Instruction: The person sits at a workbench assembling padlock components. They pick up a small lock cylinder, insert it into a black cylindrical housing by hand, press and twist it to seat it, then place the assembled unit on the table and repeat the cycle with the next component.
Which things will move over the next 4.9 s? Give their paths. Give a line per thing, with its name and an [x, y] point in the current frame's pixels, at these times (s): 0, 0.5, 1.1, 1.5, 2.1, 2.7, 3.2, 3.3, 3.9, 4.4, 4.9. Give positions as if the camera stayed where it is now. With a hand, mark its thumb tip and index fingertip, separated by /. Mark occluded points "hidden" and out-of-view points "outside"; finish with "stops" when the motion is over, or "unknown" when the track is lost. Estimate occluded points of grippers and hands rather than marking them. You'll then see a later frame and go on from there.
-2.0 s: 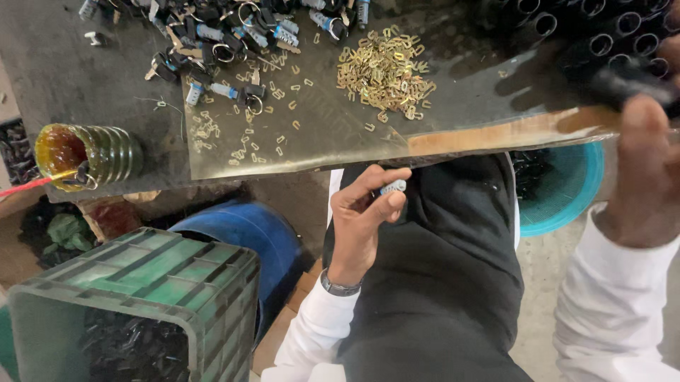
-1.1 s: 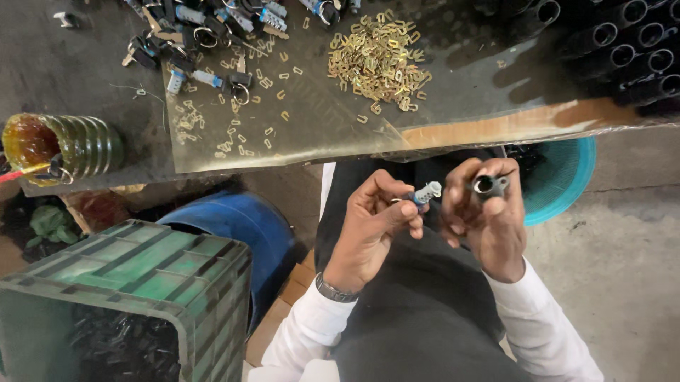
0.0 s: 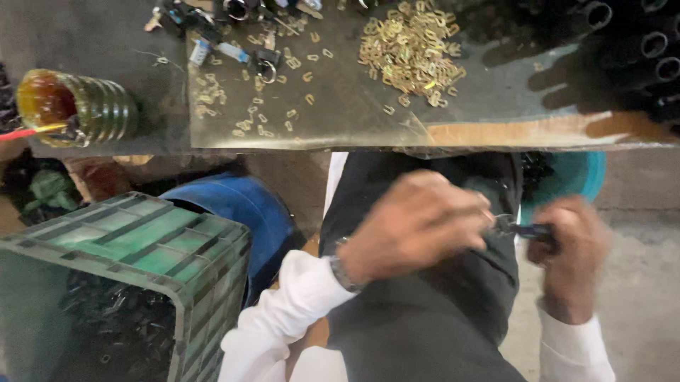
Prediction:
silver and blue lock cylinder with keys: hidden hidden [331, 5] [452, 186] [466, 205] [468, 194] [464, 190] [462, 190] [457, 193] [463, 199] [462, 197]
small brass U-shaped clip: [389, 109] [389, 109] [389, 109] [389, 109] hidden hidden hidden [454, 189] [459, 189] hidden hidden
right hand: [556, 210]/[539, 220] [563, 182]/[554, 180] [438, 200]/[434, 195] [436, 202]/[449, 171] [460, 220]/[464, 192] [469, 202]/[460, 193] [471, 198]/[457, 195] [472, 198]/[459, 198] [468, 200]/[453, 205] [464, 206]/[457, 206] [471, 203]/[457, 207]

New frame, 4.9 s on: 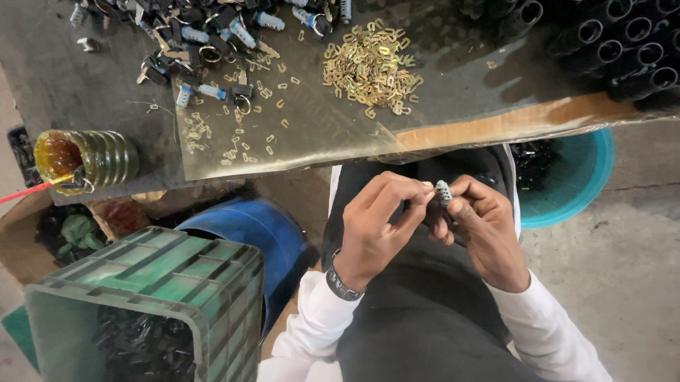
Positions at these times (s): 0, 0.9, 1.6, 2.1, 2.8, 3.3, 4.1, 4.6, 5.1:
silver and blue lock cylinder with keys: [443, 193] [446, 202] [397, 212] [401, 171] [443, 202] [449, 224] hidden hidden hidden
black cylindrical lock housing: hidden hidden hidden [528, 140] [484, 207] [470, 224] hidden hidden hidden
silver and blue lock cylinder with keys: hidden hidden hidden hidden hidden hidden hidden [250, 79] [426, 196]
left hand: [427, 197]/[420, 192] [435, 204]/[434, 184] [399, 216]/[405, 203] [388, 182]/[415, 158] [420, 209]/[415, 200] [434, 226]/[439, 223] [249, 51]/[227, 44] [260, 94]/[245, 97] [380, 141]/[366, 110]
right hand: [455, 197]/[444, 203] [453, 211]/[453, 208] [532, 39]/[570, 3] [518, 155]/[555, 128] [508, 196]/[500, 187] [481, 197]/[477, 204] [559, 180]/[561, 172] [427, 210]/[439, 189] [423, 207]/[404, 191]

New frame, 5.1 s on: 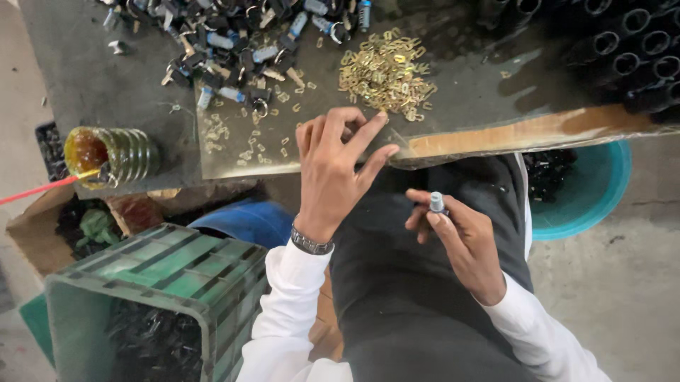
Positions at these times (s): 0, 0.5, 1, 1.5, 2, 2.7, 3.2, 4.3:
silver and blue lock cylinder with keys: [437, 203] [444, 184] [434, 191] [450, 198] [442, 195] [447, 207] [418, 213] [446, 211]
small brass U-shaped clip: [382, 112] [394, 140] [405, 167] [416, 194] [434, 197] hidden hidden hidden
left hand: [393, 147]/[380, 117] [354, 166]/[338, 145] [391, 198]/[387, 187] [410, 197]/[412, 186] [425, 199]/[422, 189] [440, 209]/[440, 188] [425, 217]/[421, 204] [426, 217]/[420, 207]
right hand: [433, 214]/[415, 197] [442, 199]/[423, 183] [445, 200]/[427, 197] [451, 203]/[451, 197] [452, 204]/[448, 198] [451, 217]/[451, 209] [613, 111]/[657, 99] [521, 212]/[511, 203]

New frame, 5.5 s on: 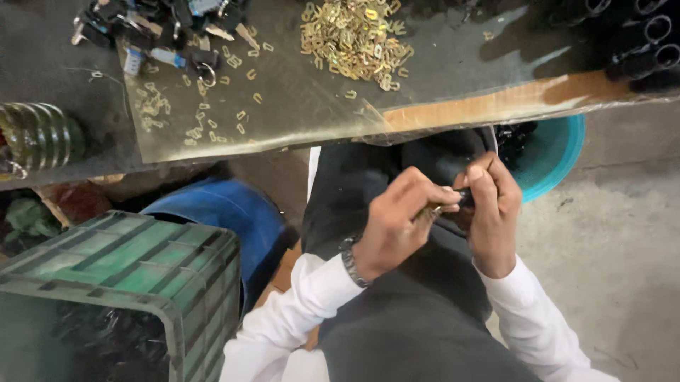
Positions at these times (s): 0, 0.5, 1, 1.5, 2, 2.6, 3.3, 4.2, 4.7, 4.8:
silver and blue lock cylinder with keys: [452, 198] [422, 169] [328, 109] [307, 92] [300, 83] [289, 96] stops
black cylindrical lock housing: [471, 197] [449, 168] [394, 114] [362, 91] [399, 87] [410, 156] [438, 186] [464, 163] [415, 168] [413, 170]
small silver lock cam: hidden hidden hidden hidden [351, 76] [373, 167] [395, 189] hidden hidden hidden
left hand: [445, 203]/[446, 196] [407, 174]/[399, 159] [305, 114]/[301, 103] [287, 87]/[285, 91] [290, 71]/[275, 79] [356, 185]/[346, 162] [394, 205]/[397, 175] [461, 184]/[443, 123] [264, 112]/[269, 80] [263, 110]/[265, 87]
right hand: [478, 167]/[468, 183] [457, 132]/[430, 160] [351, 118]/[355, 93] [322, 99]/[327, 83] [357, 86]/[362, 79] [393, 164]/[388, 159] [445, 199]/[443, 171] [470, 169]/[465, 152] [431, 170]/[414, 159] [434, 167]/[415, 160]

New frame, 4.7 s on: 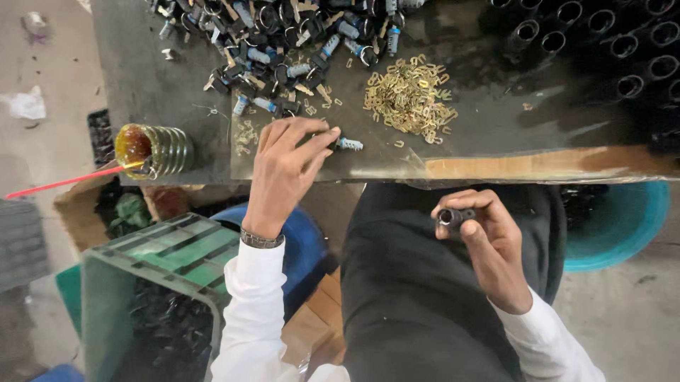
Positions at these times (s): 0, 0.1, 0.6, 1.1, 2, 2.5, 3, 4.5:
silver and blue lock cylinder with keys: [348, 144] [349, 142] [380, 176] [434, 203] [470, 240] [502, 250] [498, 238] [335, 124]
black cylindrical lock housing: [454, 218] [451, 220] [453, 211] [484, 221] [499, 243] [526, 257] [526, 240] [374, 118]
left hand: [327, 154]/[335, 130] [327, 152]/[332, 134] [360, 188]/[360, 176] [409, 214]/[425, 205] [451, 241]/[455, 229] [487, 249]/[491, 240] [488, 240]/[490, 235] [331, 139]/[321, 109]
right hand: [469, 222]/[455, 209] [471, 219]/[454, 210] [477, 199]/[460, 201] [509, 206]/[499, 206] [505, 215]/[499, 229] [537, 232]/[523, 244] [533, 221]/[528, 231] [364, 86]/[374, 112]

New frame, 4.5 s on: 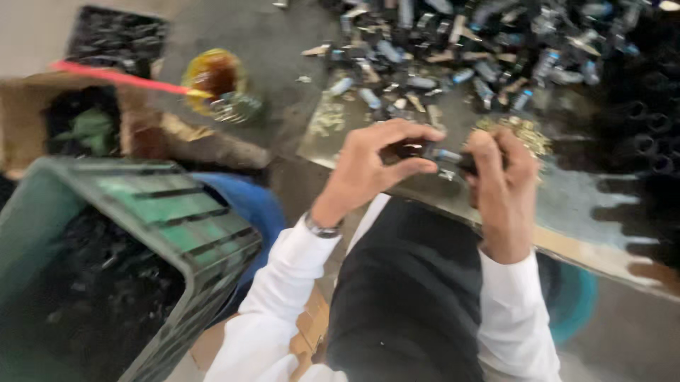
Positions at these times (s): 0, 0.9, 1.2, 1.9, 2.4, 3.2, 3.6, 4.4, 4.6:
silver and blue lock cylinder with keys: [443, 155] [430, 164] stops
black cylindrical lock housing: [473, 164] [538, 250] [545, 287] [538, 304] [535, 301] [540, 294] [550, 291] [516, 303] [513, 325]
small silver lock cam: [448, 174] [452, 185] [463, 209] [540, 299] [537, 301] hidden hidden hidden hidden
left hand: [432, 167]/[433, 136] [448, 198]/[455, 174] [459, 213]/[461, 202] [524, 308]/[546, 286] [526, 310]/[546, 288] [544, 311]/[552, 277] [531, 302]/[544, 287] [497, 273]/[516, 290] [492, 297]/[511, 314]
right hand: [482, 135]/[473, 159] [561, 231]/[542, 238] [574, 277]/[547, 273] [571, 304]/[544, 291] [550, 305]/[539, 289] [563, 302]/[549, 288] [563, 294]/[545, 279] [504, 310]/[552, 285] [501, 320]/[536, 303]

